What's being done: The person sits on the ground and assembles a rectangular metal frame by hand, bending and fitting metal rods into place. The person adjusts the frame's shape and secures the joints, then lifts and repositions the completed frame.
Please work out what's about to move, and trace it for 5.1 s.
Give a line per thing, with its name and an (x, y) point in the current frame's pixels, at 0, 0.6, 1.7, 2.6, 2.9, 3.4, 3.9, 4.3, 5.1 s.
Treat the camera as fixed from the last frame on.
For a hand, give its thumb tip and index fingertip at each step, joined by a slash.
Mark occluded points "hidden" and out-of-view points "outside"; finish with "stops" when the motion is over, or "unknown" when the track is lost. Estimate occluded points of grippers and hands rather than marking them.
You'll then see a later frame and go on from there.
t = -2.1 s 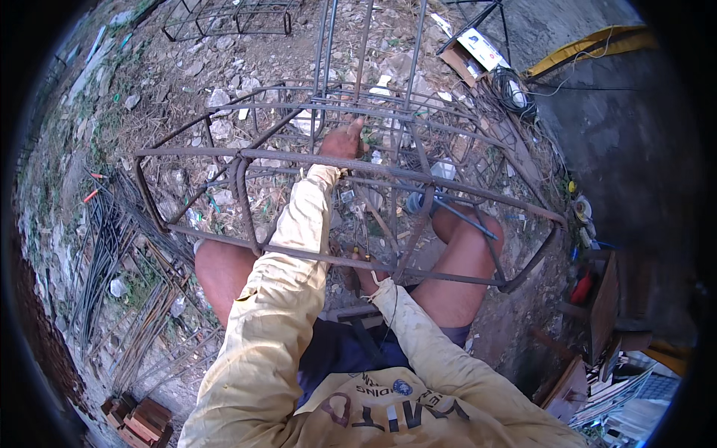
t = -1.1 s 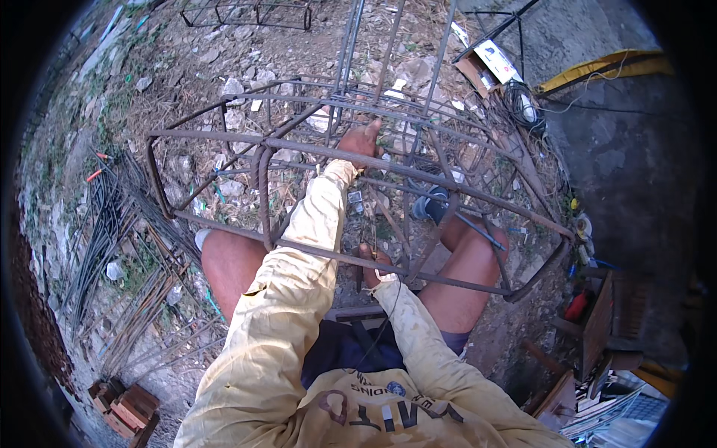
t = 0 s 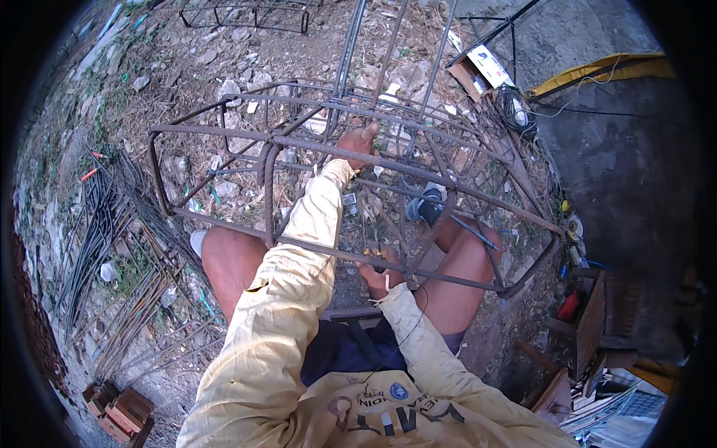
rusty rectangular rebar cage: (356, 171) (350, 170) (352, 173) (353, 165) (353, 165) (353, 165) (353, 165) (362, 166) (398, 93)
metal tying pincers: (375, 241) (354, 234) (361, 254) (346, 248) (348, 255) (353, 268) (350, 255) (348, 244) (383, 192)
thin tie wire: (421, 305) (390, 306) (429, 302) hidden hidden hidden hidden hidden hidden
left hand: (380, 131)/(367, 140) (370, 127)/(360, 140) (364, 127)/(354, 135) (351, 220)/(338, 215) (360, 217)/(344, 214) (372, 214)/(348, 208) (376, 263)/(362, 247) (362, 270)/(328, 245) (462, 150)/(410, 136)
right hand: (358, 262)/(370, 253) (347, 251)/(347, 254) (362, 252)/(346, 270) (337, 260)/(336, 252) (341, 259)/(341, 245) (342, 255)/(347, 240) (339, 247)/(344, 237) (336, 242)/(335, 244) (372, 217)/(373, 211)

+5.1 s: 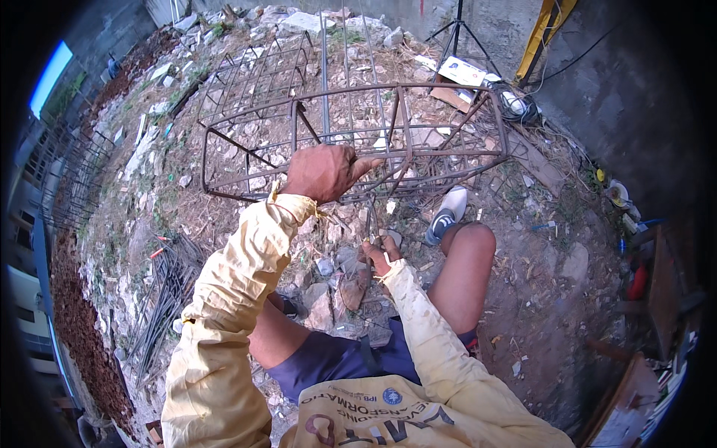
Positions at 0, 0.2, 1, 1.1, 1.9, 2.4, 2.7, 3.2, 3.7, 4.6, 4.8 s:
rusty rectangular rebar cage: (353, 140) (353, 138) (354, 128) (344, 124) (340, 125) (348, 127) (348, 128) (351, 135) (347, 132) (347, 137) (357, 137)
metal tying pincers: (372, 222) (373, 219) (376, 207) (365, 205) (343, 296) (428, 252) (506, 210) (401, 206) (388, 200) (374, 214) (392, 212)
left hand: (376, 163)/(340, 170) (373, 159)/(339, 165) (378, 216)/(358, 188) (333, 127)/(309, 99) (341, 134)/(324, 118) (346, 144)/(329, 122) (343, 148)/(329, 124) (340, 147)/(332, 132) (339, 150)/(331, 134) (336, 155)/(329, 142) (341, 160)/(335, 148)
right hand: (365, 244)/(370, 240) (367, 234)/(368, 231) (377, 221)/(374, 219) (364, 227)/(366, 221) (349, 303)/(344, 292) (416, 278)/(414, 270) (476, 246)/(474, 231) (400, 229)/(400, 221) (385, 235)/(395, 220) (369, 231)/(373, 249) (389, 231)/(387, 246)

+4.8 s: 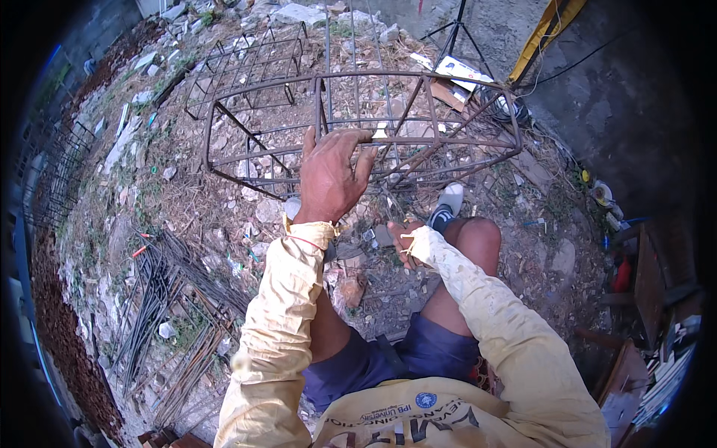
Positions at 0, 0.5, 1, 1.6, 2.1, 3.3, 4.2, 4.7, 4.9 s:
rusty rectangular rebar cage: (364, 131) (355, 134) (358, 136) (360, 138) (358, 144) (358, 146) (357, 140) stops
metal tying pincers: (393, 208) (391, 208) (383, 216) (378, 216) (388, 214) (389, 220) (377, 225) stops
thin tie wire: hidden hidden hidden hidden hidden hidden (414, 264) (400, 277) (394, 281)
left hand: (366, 152)/(359, 139) (362, 152)/(356, 142) (361, 151)/(353, 145) (364, 158)/(358, 149) (365, 168)/(359, 160) (365, 171)/(357, 163) (361, 162)/(352, 156) (341, 184)/(334, 175) (344, 235)/(345, 233)
right hand: (391, 227)/(388, 242) (396, 228)/(411, 237) (382, 236)/(387, 235) (376, 238)/(380, 236) (391, 221)/(391, 241) (392, 227)/(390, 244) (387, 237)/(381, 252) (376, 245)/(372, 250) (373, 247)/(374, 245)

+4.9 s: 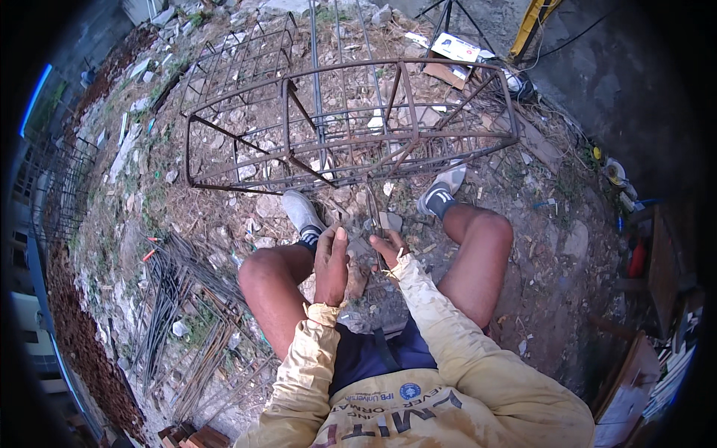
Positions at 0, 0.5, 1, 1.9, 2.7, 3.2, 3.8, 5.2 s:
metal tying pincers: (374, 215) (373, 281) (383, 282) (371, 206) (389, 209) (382, 214) (385, 253) (393, 209)
thin tie wire: (395, 272) (384, 281) (424, 297) (391, 280) (443, 311) (417, 291) (419, 310) (457, 306)
left hand: (334, 229)/(338, 225) (369, 197)/(360, 201) (373, 198)/(363, 204) (324, 159)/(308, 162) (335, 178)/(316, 171) (333, 193)/(317, 199) (385, 211)/(373, 218) (299, 145)/(315, 159)
right hand: (372, 237)/(375, 234) (378, 276)/(376, 278) (379, 290)/(388, 266) (360, 231)/(360, 223) (389, 225)/(394, 228) (391, 231)/(375, 241) (386, 234)/(381, 237) (396, 231)/(403, 218)

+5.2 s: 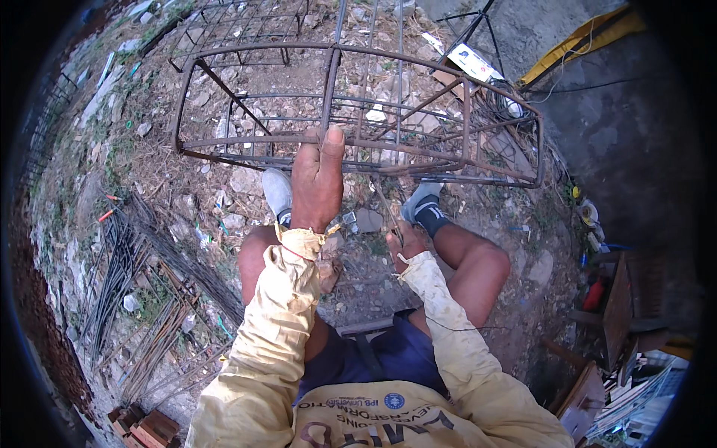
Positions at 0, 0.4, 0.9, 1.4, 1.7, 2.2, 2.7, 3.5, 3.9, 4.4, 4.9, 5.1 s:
rusty rectangular rebar cage: (358, 114) (355, 116) (366, 121) (369, 120) (374, 125) (367, 125) (362, 127) (367, 127) (370, 127) (372, 127) (368, 125) (366, 128)
metal tying pincers: (389, 213) (390, 214) (396, 207) (374, 218) (371, 223) (365, 222) (359, 222) (390, 222) (378, 222) (376, 225) (388, 221) (380, 218)
thin tie wire: (439, 320) (430, 294) (450, 289) (475, 282) (468, 284) (468, 285) (463, 289) (465, 289) (466, 289) (456, 298) (451, 295) (454, 302)
left hand: (332, 129)/(338, 147) (328, 138)/(338, 155) (331, 145)/(342, 160) (320, 137)/(329, 166) (320, 144)/(328, 180) (321, 150)/(333, 175) (332, 156)/(339, 175) (334, 156)/(341, 175) (325, 149)/(331, 176) (318, 147)/(328, 184) (329, 149)/(338, 171) (332, 155)/(340, 170)
right hand: (388, 236)/(396, 224) (384, 241)/(384, 242) (410, 254)/(413, 256) (388, 239)/(379, 252) (364, 249)/(368, 247) (353, 239)/(351, 243) (353, 240)/(345, 243) (383, 241)/(379, 255) (380, 242)/(372, 253) (369, 247)/(391, 237) (378, 237)/(375, 246) (379, 234)/(374, 251)

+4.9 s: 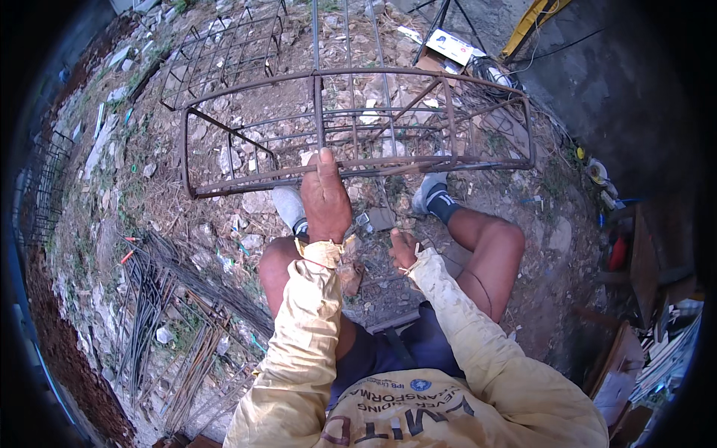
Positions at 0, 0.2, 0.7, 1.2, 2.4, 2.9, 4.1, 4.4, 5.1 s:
rusty rectangular rebar cage: (357, 127) (353, 130) (357, 130) (378, 128) (390, 129) (379, 124) (388, 162) (382, 176) (353, 166)
metal tying pincers: (397, 214) (388, 213) (394, 212) (380, 223) (382, 220) (365, 214) (576, 126) (546, 110) (534, 57)
left hand: (322, 156)/(336, 174) (326, 160)/(338, 173) (321, 161)/(335, 180) (303, 159)/(324, 188) (287, 150)/(301, 169) (285, 151)/(304, 163) (321, 202)/(333, 209) (281, 228)/(310, 216) (184, 248)/(191, 245)
right hand: (390, 231)/(389, 241) (389, 227)/(389, 246) (399, 225)/(396, 246) (394, 227)/(372, 244) (385, 230)/(380, 242) (364, 229)/(349, 246) (553, 145)/(550, 146) (534, 122)/(526, 122) (514, 73)/(497, 72)

